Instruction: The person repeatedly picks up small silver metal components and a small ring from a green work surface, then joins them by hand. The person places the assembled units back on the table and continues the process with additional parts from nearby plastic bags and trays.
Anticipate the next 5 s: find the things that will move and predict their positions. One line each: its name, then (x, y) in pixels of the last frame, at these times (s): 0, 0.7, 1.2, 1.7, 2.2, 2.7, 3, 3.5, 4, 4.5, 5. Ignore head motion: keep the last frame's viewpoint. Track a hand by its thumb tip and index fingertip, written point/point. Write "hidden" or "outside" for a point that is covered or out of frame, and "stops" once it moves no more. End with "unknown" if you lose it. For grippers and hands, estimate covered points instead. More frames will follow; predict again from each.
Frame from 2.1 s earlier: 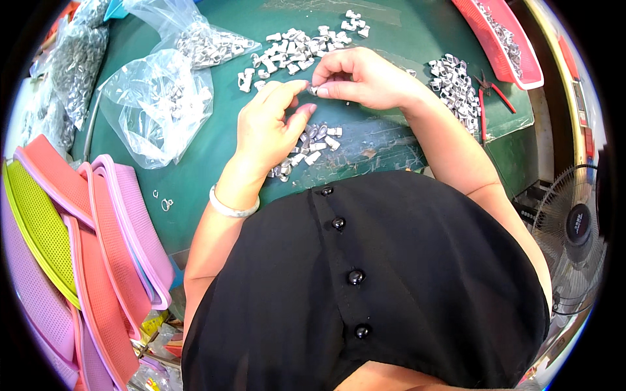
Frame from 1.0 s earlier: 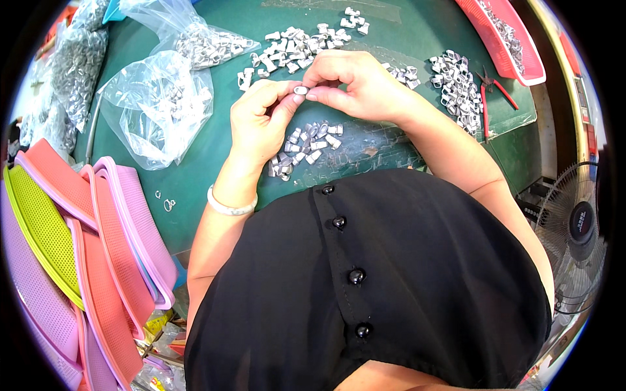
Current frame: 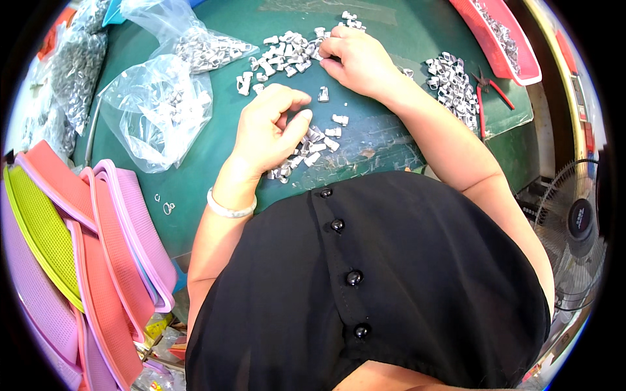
small silver metal clasp: hidden (302, 71) (291, 85) (294, 89) (292, 89) (303, 90) (297, 88) (297, 85) stops
left hand: (309, 118)/(306, 106) (308, 81)/(305, 78) (295, 90)/(291, 80) (298, 95)/(293, 82) (302, 95)/(294, 78) (295, 93)/(296, 83) (286, 87)/(289, 82) (281, 86)/(285, 81) (284, 87)/(293, 85) (294, 90)/(288, 83) (297, 94)/(289, 81)
right hand: (325, 62)/(325, 54) (315, 76)/(310, 71) (306, 87)/(298, 76) (308, 89)/(303, 80) (309, 94)/(307, 86) (310, 84)/(307, 83) (308, 83)/(298, 79) (307, 87)/(303, 82) (307, 86)/(303, 84) (309, 84)/(302, 78) (310, 85)/(304, 78)

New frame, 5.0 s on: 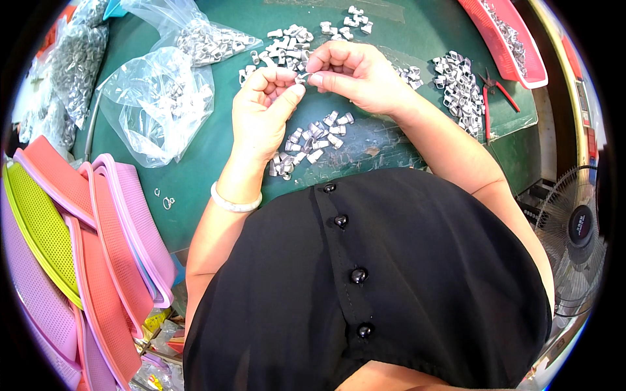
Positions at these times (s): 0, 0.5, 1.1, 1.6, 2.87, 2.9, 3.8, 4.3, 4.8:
left hand: (301, 89)/(293, 75) (301, 89)/(293, 75) (292, 82)/(294, 78) (291, 82)/(293, 73) (295, 83)/(297, 76) (296, 83)/(296, 76) (299, 87)/(298, 75) (291, 80)/(295, 69) (293, 82)/(300, 71)

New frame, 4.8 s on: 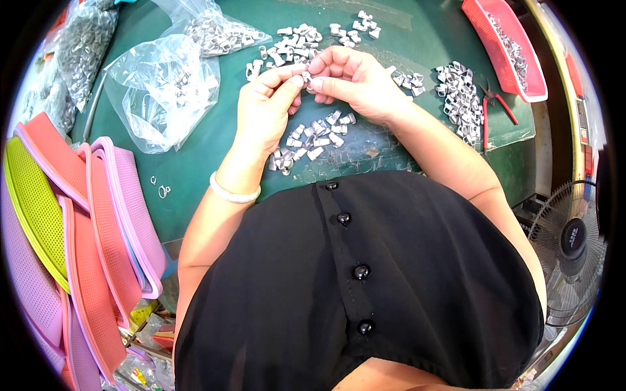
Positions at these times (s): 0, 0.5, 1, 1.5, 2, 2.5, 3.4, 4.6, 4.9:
small silver metal clasp: (306, 79) (299, 82) (300, 82) (308, 78) (309, 76) (285, 75) hidden hidden hidden
small silver metal clasp: hidden hidden hidden hidden hidden hidden (318, 71) (388, 93) (404, 100)
left hand: (299, 79)/(307, 69) (293, 78)/(299, 66) (295, 79)/(299, 67) (313, 90)/(309, 70) (309, 89)/(309, 68) (280, 78)/(289, 64) (296, 77)/(301, 76) (299, 81)/(314, 85) (302, 83)/(315, 87)
right hand: (314, 83)/(310, 74) (317, 80)/(313, 70) (318, 82)/(313, 69) (321, 83)/(313, 65) (324, 79)/(318, 60) (333, 61)/(324, 47) (329, 76)/(327, 62) (342, 71)/(336, 61) (371, 58)/(369, 47)

